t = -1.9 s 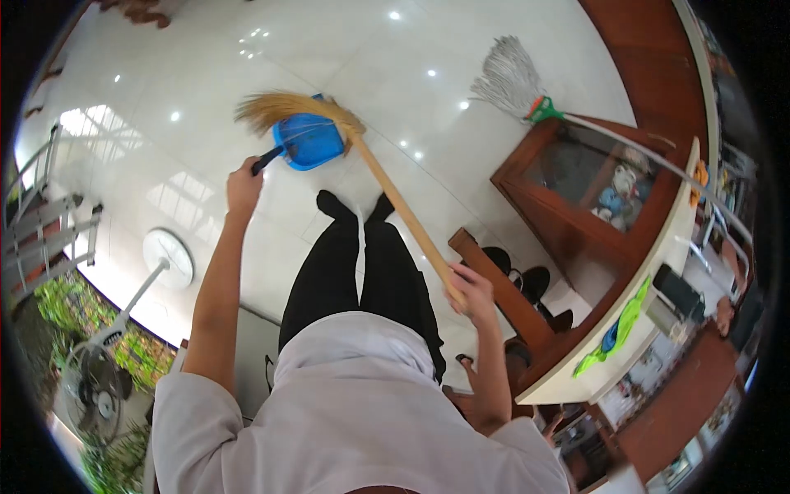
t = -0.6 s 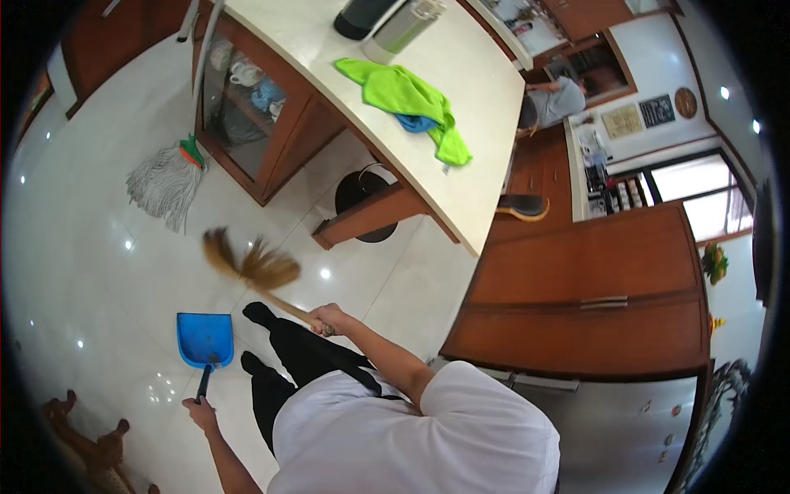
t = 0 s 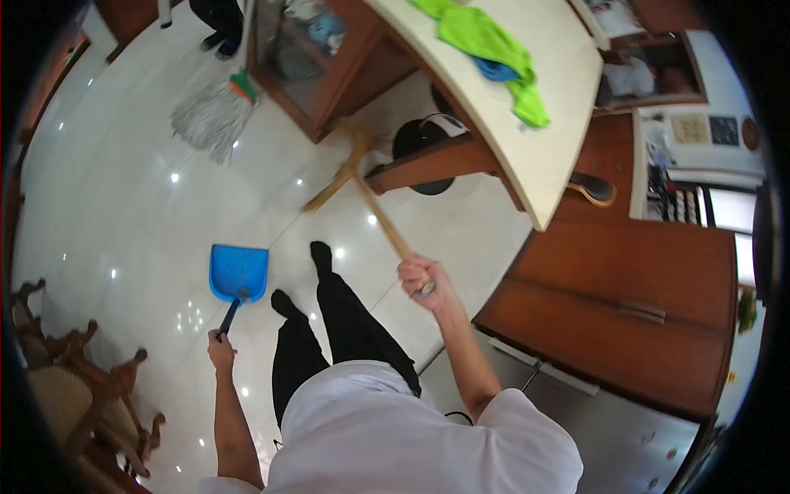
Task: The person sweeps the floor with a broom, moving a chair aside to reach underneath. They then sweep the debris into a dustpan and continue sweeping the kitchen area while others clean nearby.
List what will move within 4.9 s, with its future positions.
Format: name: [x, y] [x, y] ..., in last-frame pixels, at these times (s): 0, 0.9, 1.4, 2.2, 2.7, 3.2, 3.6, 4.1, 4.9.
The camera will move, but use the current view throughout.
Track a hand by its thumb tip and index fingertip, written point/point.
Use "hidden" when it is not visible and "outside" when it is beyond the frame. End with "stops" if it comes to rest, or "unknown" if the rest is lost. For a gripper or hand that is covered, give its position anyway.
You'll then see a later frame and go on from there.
straw broom with wooden handle: [363, 188] [327, 176] [397, 110] [327, 244] [312, 331] [383, 307] [328, 324] [323, 211] [324, 280]
blue dustpan with black handle: [238, 274] [252, 241] [248, 244] [249, 280] [261, 348] [264, 350] [263, 349] [262, 340] [264, 351]
left hand: [222, 335]/[219, 332] [238, 322]/[231, 316] [239, 318]/[233, 313] [242, 353]/[236, 347] [261, 395]/[254, 389] [264, 391]/[256, 386] [269, 394]/[260, 389] [269, 389]/[257, 386] [283, 385]/[271, 388]
right hand: [413, 257]/[419, 263] [383, 219]/[379, 220] [402, 144]/[397, 149] [449, 299]/[437, 293] [336, 349]/[335, 348] [472, 373]/[469, 364] [406, 352]/[398, 349] [407, 267]/[404, 259] [406, 266]/[397, 268]

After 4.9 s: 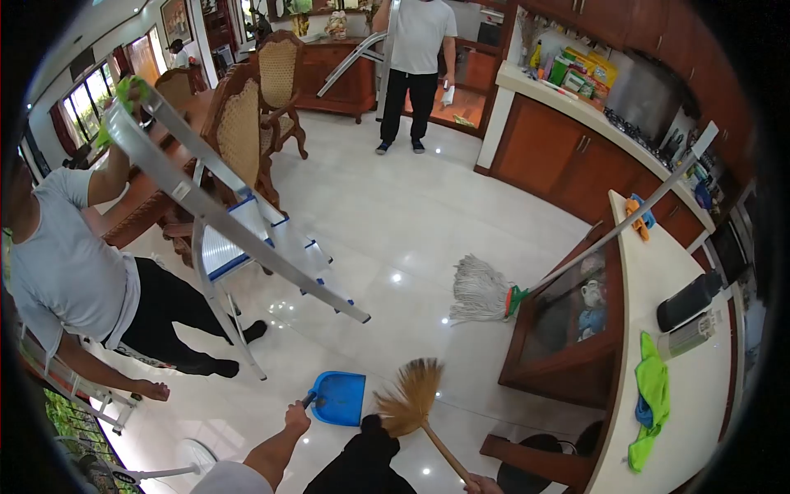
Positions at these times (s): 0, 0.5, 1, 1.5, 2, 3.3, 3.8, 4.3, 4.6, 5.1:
straw broom with wooden handle: [430, 432] [424, 426] [417, 432] [413, 439] [418, 440] [412, 435] outside [312, 430] outside [341, 479]
blue dustpan with black handle: [337, 399] [334, 397] [328, 401] [329, 403] [336, 403] [345, 404] [308, 399] [296, 397] stops
left hand: [306, 417]/[299, 407] [306, 419]/[299, 406] [299, 419]/[294, 407] [302, 416]/[295, 404] [298, 417]/[294, 407] [289, 398]/[287, 391] [243, 398]/[242, 391] [257, 397]/[256, 391] [245, 395]/[245, 389] [243, 401]/[242, 393]
right hand: [471, 483]/[465, 478] [444, 456]/[441, 459] [426, 459]/[422, 460] [421, 468]/[415, 469] [426, 468]/[419, 469] [426, 485]/[430, 479] outside [318, 480]/[319, 479] outside [336, 485]/[333, 485]

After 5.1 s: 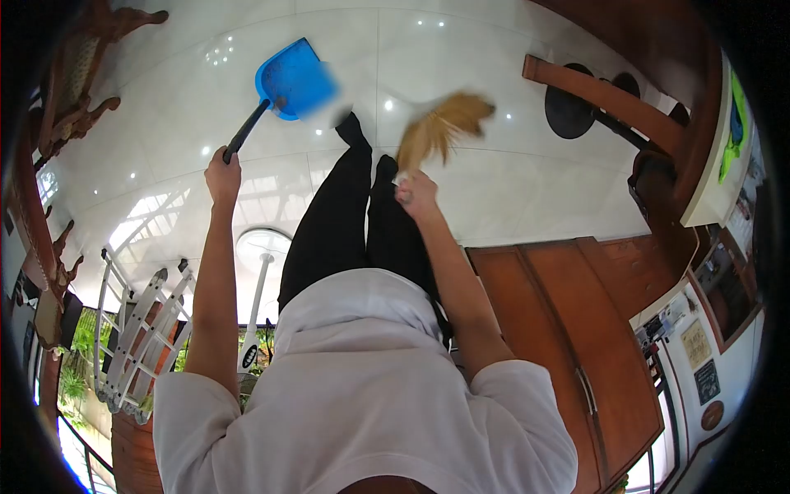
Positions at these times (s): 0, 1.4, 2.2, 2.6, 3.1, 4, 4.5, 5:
straw broom with wooden handle: [415, 158] [549, 6] [263, 48] outside outside [92, 107] [126, 98] [95, 22]
blue dustpan with black handle: [295, 82] [275, 95] [273, 94] [267, 97] [242, 110] [227, 122] [216, 151] [216, 151]
left hand: [233, 154]/[225, 147] [230, 181]/[224, 181] [226, 158]/[223, 162] [236, 198]/[234, 201] [222, 184]/[227, 188] [205, 201]/[211, 205] [192, 212]/[202, 214] [180, 203]/[186, 204]
right hand: [414, 171]/[410, 173] [586, 110]/[584, 106] [356, 55]/[355, 53] outside outside unknown

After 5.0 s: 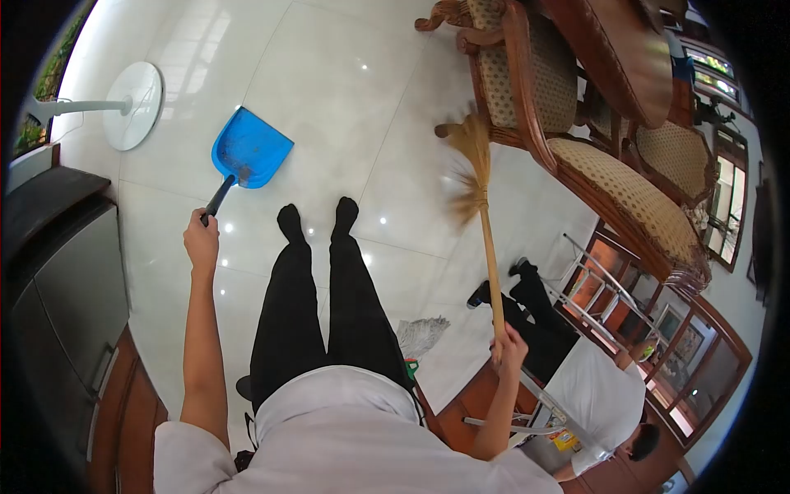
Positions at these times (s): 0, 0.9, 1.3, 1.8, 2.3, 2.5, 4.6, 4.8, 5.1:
straw broom with wooden handle: [485, 222] [518, 286] [557, 282] [575, 283] [574, 260] [538, 247] hidden hidden hidden
blue dustpan with black handle: [251, 149] [256, 132] stops
left hand: [212, 216]/[207, 212] [528, 234]/[547, 206] [658, 288]/[688, 282] [654, 274]/[677, 258] [665, 271]/[693, 255] [671, 271]/[699, 258] unknown
right hand: [501, 332]/[502, 324] [519, 346]/[517, 342] [528, 343]/[528, 338] [560, 325]/[558, 321] [551, 293]/[550, 289] [518, 270]/[514, 267] unknown

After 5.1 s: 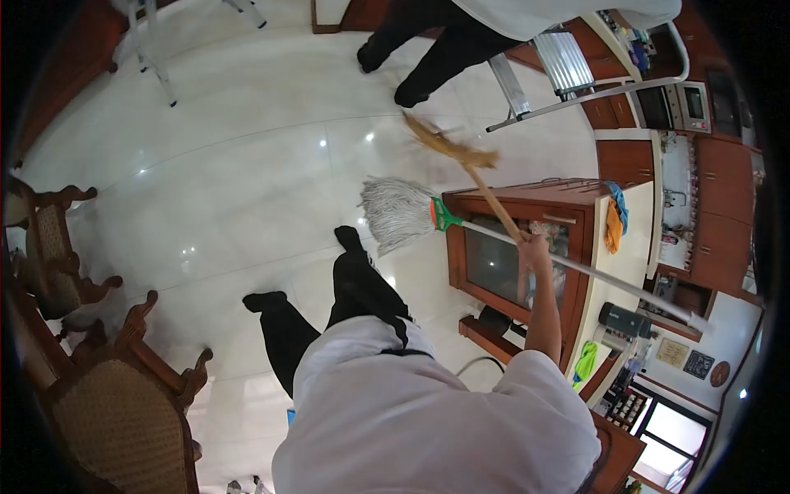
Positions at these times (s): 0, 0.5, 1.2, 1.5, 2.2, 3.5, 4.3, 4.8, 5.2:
straw broom with wooden handle: hidden [471, 163] [249, 261] [201, 274] [237, 53] [182, 112] outside [281, 3] [226, 71]

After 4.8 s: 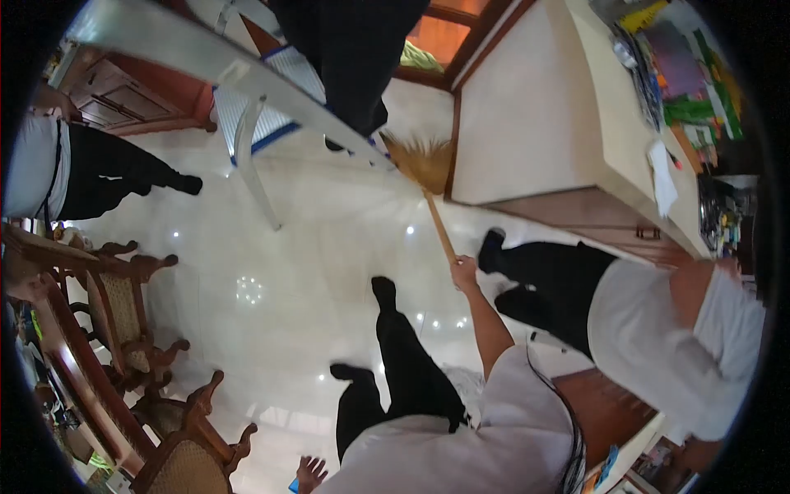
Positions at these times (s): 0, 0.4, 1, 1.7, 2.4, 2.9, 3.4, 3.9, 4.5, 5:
straw broom with wooden handle: [431, 204] [360, 333] [423, 317] [437, 390] hidden hidden [353, 466] [263, 426] [173, 444] [112, 342]
left hand: [301, 455]/[310, 456] [285, 474]/[289, 471] [308, 489]/[311, 485] outside/[334, 492] unknown
right hand: [452, 258]/[454, 259] [383, 364]/[384, 368] [470, 372]/[472, 368] [502, 435]/[501, 425] unknown

